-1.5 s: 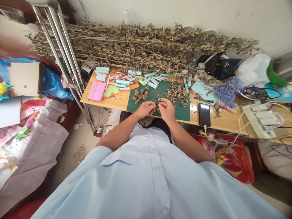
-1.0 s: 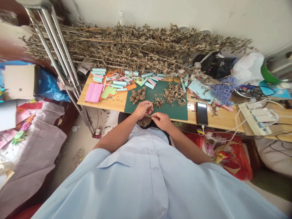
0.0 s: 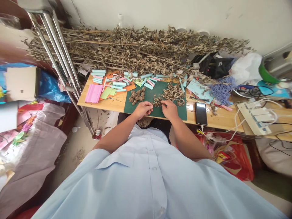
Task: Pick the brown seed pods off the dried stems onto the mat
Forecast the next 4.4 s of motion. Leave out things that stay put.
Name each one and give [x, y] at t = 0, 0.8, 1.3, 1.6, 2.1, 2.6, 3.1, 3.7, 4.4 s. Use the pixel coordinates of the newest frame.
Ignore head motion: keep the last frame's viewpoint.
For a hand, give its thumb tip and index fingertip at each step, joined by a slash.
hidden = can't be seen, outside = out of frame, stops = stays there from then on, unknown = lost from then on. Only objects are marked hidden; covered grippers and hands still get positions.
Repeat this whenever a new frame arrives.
small dried sprig: [159, 103] [154, 104] [152, 104] [150, 105] [152, 105] [152, 105] [152, 106] [147, 117] hidden
left hand: [154, 107]/[152, 108] [152, 101]/[152, 106] [152, 103]/[151, 105] [153, 104]/[150, 106] [153, 105]/[151, 107] [152, 106]/[151, 107] stops
right hand: [163, 105]/[160, 102] [158, 105]/[155, 103] [154, 105]/[152, 103] [150, 105]/[150, 103] [152, 105]/[151, 104] [153, 104]/[152, 105] [153, 103]/[153, 105] [149, 118]/[150, 118] [154, 105]/[154, 101]

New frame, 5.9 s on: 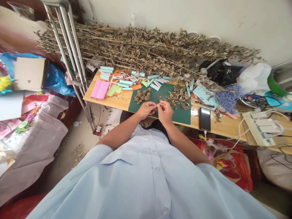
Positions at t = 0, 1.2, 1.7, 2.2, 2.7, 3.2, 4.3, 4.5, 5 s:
small dried sprig: [157, 106] [158, 106] [160, 106] [153, 117] hidden hidden hidden hidden hidden
small dried sprig: hidden hidden hidden hidden [168, 101] [159, 105] stops
right hand: [159, 105]/[160, 102] [160, 106]/[160, 103] [164, 105]/[164, 102] [157, 119]/[156, 117] [170, 107]/[169, 100] [163, 107]/[162, 100] [158, 105]/[160, 100] stops

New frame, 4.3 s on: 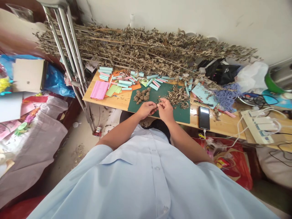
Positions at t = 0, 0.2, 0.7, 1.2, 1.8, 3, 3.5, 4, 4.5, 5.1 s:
small dried sprig: [157, 105] [157, 106] [158, 105] [161, 105] [154, 116] hidden hidden hidden hidden hidden
small dried sprig: hidden hidden hidden hidden hidden [166, 96] [158, 102] stops
right hand: [158, 105]/[160, 99] [158, 105]/[160, 100] [159, 104]/[161, 101] [164, 101]/[167, 98] [157, 115]/[156, 113] [167, 97]/[168, 93] [159, 100]/[160, 98] [159, 103]/[159, 100] [159, 101]/[159, 99] [157, 104]/[157, 98]

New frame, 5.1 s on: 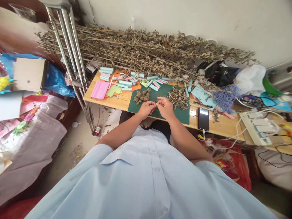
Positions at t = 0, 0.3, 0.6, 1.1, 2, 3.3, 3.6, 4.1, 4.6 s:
right hand: [157, 104]/[157, 98] [155, 103]/[157, 97] [156, 102]/[158, 97] [160, 99]/[161, 95] [162, 109]/[162, 108] [161, 108]/[161, 102] [162, 108]/[163, 108] [161, 108]/[161, 108] [164, 106]/[162, 107]

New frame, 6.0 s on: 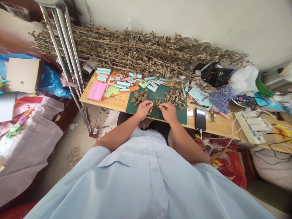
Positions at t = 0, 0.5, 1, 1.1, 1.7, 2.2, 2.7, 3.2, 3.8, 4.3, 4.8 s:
small dried sprig: [156, 105] [155, 107] [157, 107] [158, 107] [156, 107] [152, 118] hidden hidden hidden hidden hidden
left hand: [155, 104]/[153, 104] [157, 105]/[154, 108] [156, 106]/[153, 108] [156, 106]/[154, 108] [157, 106]/[154, 108] [155, 104]/[152, 106] [155, 104]/[152, 106] [155, 104]/[152, 106] [155, 104]/[154, 107] [155, 105]/[154, 107] [156, 109]/[156, 110]
right hand: [161, 106]/[159, 107] [157, 107]/[156, 109] [160, 104]/[160, 106] [161, 104]/[161, 106] [159, 106]/[158, 107] [157, 119]/[156, 118] [159, 110]/[156, 110] [159, 108]/[156, 108] [154, 108]/[153, 107] [156, 106]/[155, 105] [156, 106]/[155, 101]

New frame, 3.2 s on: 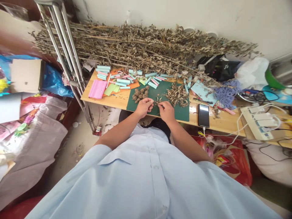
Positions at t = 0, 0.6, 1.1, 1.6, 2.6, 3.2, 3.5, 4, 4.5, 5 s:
small dried sprig: [156, 103] [155, 104] [156, 103] [157, 103] [160, 101] [157, 103] [158, 102] [158, 102] [157, 101] [155, 112]
left hand: [155, 101]/[152, 103] [155, 101]/[155, 104] [156, 102]/[155, 104] [156, 106]/[157, 108] [157, 106]/[156, 107] [158, 104]/[156, 106] [156, 104]/[155, 106] [157, 103]/[154, 104] [157, 104]/[155, 106] [155, 99]/[153, 104]
right hand: [160, 105]/[157, 105] [154, 105]/[154, 104] [157, 103]/[156, 102] [157, 103]/[155, 98] [164, 99]/[166, 95] [157, 102]/[159, 97] [160, 100]/[162, 96] [160, 98]/[162, 95] [160, 98]/[161, 95] [157, 112]/[156, 110]

